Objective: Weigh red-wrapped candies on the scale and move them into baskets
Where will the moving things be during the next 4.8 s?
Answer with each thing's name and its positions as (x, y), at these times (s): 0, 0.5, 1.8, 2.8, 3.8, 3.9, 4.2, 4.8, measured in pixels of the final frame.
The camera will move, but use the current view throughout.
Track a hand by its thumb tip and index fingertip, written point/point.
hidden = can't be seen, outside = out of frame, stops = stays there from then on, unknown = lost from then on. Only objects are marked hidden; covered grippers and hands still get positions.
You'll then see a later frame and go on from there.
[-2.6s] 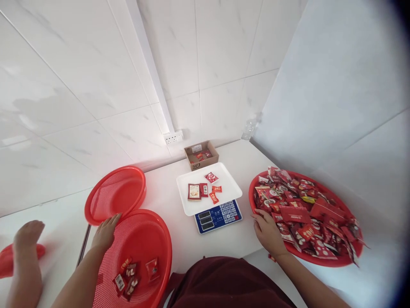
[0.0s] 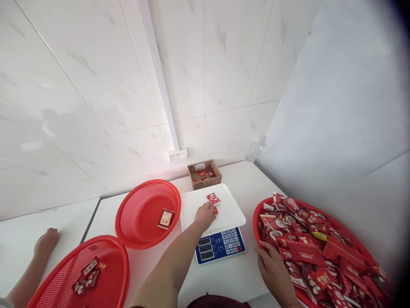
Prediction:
bunch of small red and orange candies: (212, 204) (214, 201) (165, 207) (149, 205) stops
small red and gold candy: hidden hidden hidden (273, 225) (207, 219) stops
left hand: (216, 213)/(214, 209) (214, 207)/(216, 201) (172, 201)/(166, 195) (212, 251)/(212, 241) (204, 228)/(203, 226) (207, 235)/(206, 233) (209, 242)/(208, 241) (209, 243)/(208, 242)
right hand: (260, 255)/(254, 249) (259, 255)/(254, 249) (259, 256)/(254, 250) (273, 227)/(272, 219) (280, 230)/(276, 220) (297, 229)/(301, 219) (294, 226)/(298, 216) (307, 220)/(301, 210)

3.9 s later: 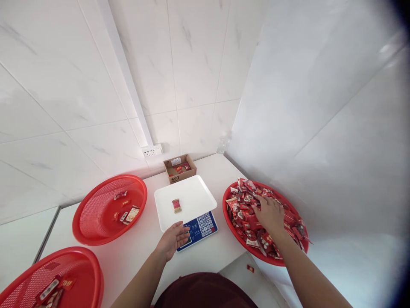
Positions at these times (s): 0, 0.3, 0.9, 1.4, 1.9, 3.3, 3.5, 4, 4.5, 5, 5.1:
dark red candy with white label: hidden hidden (259, 194) (212, 213) (176, 221) (165, 203) stops
dark red candy packet: hidden hidden hidden (219, 193) (200, 199) (190, 194) stops
small dark red candy: hidden hidden hidden hidden (203, 212) (187, 208) stops
pinkish red candy packet: hidden hidden hidden hidden hidden hidden hidden (244, 211) (169, 214) (177, 208) (180, 206)
left hand: (182, 223)/(182, 222) (184, 230)/(184, 229) (185, 230)/(184, 230) (196, 223)/(196, 219) (178, 216)/(175, 213) (178, 232)/(178, 230) (174, 245)/(174, 244) (186, 245)/(185, 243) (172, 249)/(173, 244) (187, 224)/(183, 211) (192, 219)/(187, 204)
right hand: (253, 204)/(256, 196) (252, 202)/(254, 194) (259, 196)/(256, 189) (222, 202)/(219, 197) (201, 207)/(201, 203) (208, 220)/(203, 216) (234, 225)/(231, 218) (244, 209)/(245, 207) (200, 212)/(198, 203) (225, 232)/(223, 221) (225, 232)/(223, 221)

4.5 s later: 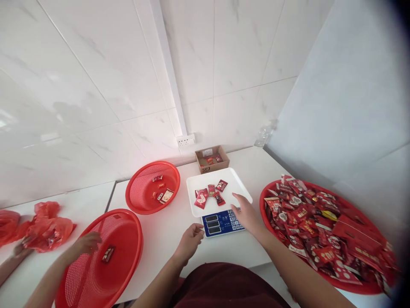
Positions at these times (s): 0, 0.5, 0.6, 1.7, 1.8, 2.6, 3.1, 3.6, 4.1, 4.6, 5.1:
red plastic mesh basket: (99, 259) (99, 259) (99, 259) (99, 259) (99, 259) (99, 259) (99, 259) (99, 259) (99, 259) (99, 259) (100, 213)
red plastic mesh basket: (152, 187) (152, 187) (152, 187) (152, 187) (152, 187) (152, 187) (152, 187) (152, 187) (152, 187) (153, 187) (144, 249)
pinkish red candy packet: (201, 200) (208, 196) (211, 194) (210, 198) stops
red candy with gold label: hidden hidden hidden hidden hidden hidden (312, 202) (228, 194) stops
left hand: (203, 231)/(204, 227) (218, 213)/(214, 199) (224, 209)/(219, 194) unknown
right hand: (233, 204)/(231, 194) (260, 229)/(258, 218) (261, 229)/(258, 218) (262, 230)/(258, 219) (262, 229)/(258, 219) (291, 214)/(290, 206) (309, 206)/(304, 199) (244, 197)/(243, 191) (263, 229)/(259, 219) stops

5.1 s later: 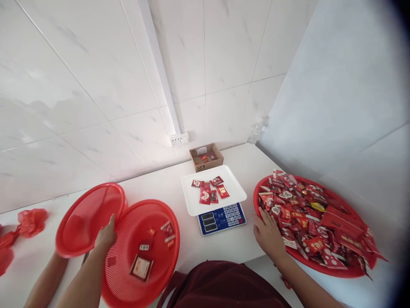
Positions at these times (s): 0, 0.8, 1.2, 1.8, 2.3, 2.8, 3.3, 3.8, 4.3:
red plastic mesh basket: (90, 219) (147, 192) stops
red plastic mesh basket: (140, 252) (85, 255) stops
dark red candy with white label: (196, 183) (196, 183) (196, 183) (196, 183) (196, 183) (196, 183) (198, 184) (149, 185) (149, 185)
small dark red candy: (213, 197) (213, 197) (213, 197) (213, 197) (207, 199) (162, 195) (150, 186) hidden hidden
pinkish red candy packet: (204, 197) (204, 197) (206, 196) (161, 195) (163, 199) stops
left hand: (113, 231)/(114, 215) (149, 207)/(157, 199) (208, 194)/(204, 190) (165, 189)/(160, 184) (210, 204)/(209, 195) (175, 186)/(165, 180) (196, 187)/(201, 183) (191, 187)/(193, 180) (191, 189)/(193, 186)
right hand: (257, 225)/(253, 215) (256, 225)/(252, 215) (256, 225)/(252, 216) (226, 207)/(222, 200) (210, 200)/(205, 197) (225, 202)/(221, 194) (223, 204)/(219, 198) stops

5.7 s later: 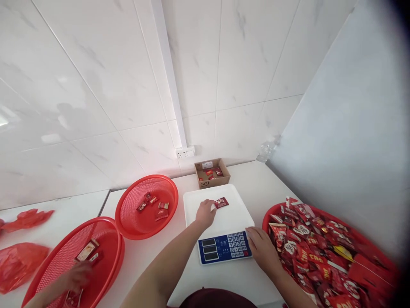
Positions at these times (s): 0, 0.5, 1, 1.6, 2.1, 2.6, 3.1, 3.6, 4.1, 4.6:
dark red candy packet: (220, 203) (207, 200) (164, 209) stops
handful of red candies: hidden hidden hidden (286, 231) (302, 213) (215, 210) (208, 212) stops
left hand: (213, 209)/(215, 202) (203, 205)/(207, 198) (173, 222)/(170, 213) (197, 238)/(197, 229) (197, 240)/(198, 232) (190, 248)/(192, 239) (192, 249)/(194, 241) (190, 250)/(192, 242) (200, 259)/(203, 259) (206, 262)/(209, 260)
right hand: (249, 237)/(244, 230) (250, 240)/(245, 233) (269, 236)/(264, 226) (285, 235)/(283, 220) (287, 208)/(296, 203) (224, 201)/(226, 200) (228, 201)/(224, 202) (228, 216)/(228, 203) (302, 249)/(299, 238) (279, 239)/(276, 237)

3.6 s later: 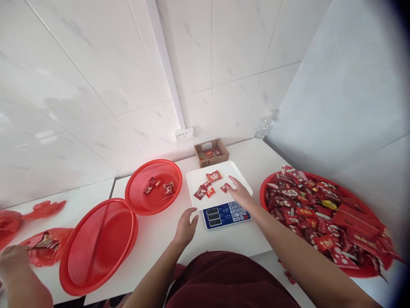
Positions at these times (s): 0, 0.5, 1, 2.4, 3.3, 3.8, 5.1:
red plastic mesh basket: (153, 187) (153, 187) (153, 187) (153, 187) (153, 187) hidden (91, 248)
red plastic mesh basket: (99, 246) (99, 246) (99, 246) (99, 246) (99, 246) (99, 246) (146, 183)
long dark red candy packet: hidden hidden (275, 201) (235, 185) (223, 196) stops
left hand: (196, 216)/(198, 210) (206, 221)/(208, 222) (211, 223)/(213, 222) (202, 226)/(205, 224) (177, 208)/(176, 204) unknown
right hand: (228, 186)/(228, 176) (294, 205)/(292, 198) (274, 201)/(272, 200) (235, 183)/(237, 183) (263, 216)/(257, 211) (262, 217)/(256, 213) (262, 218)/(255, 215)

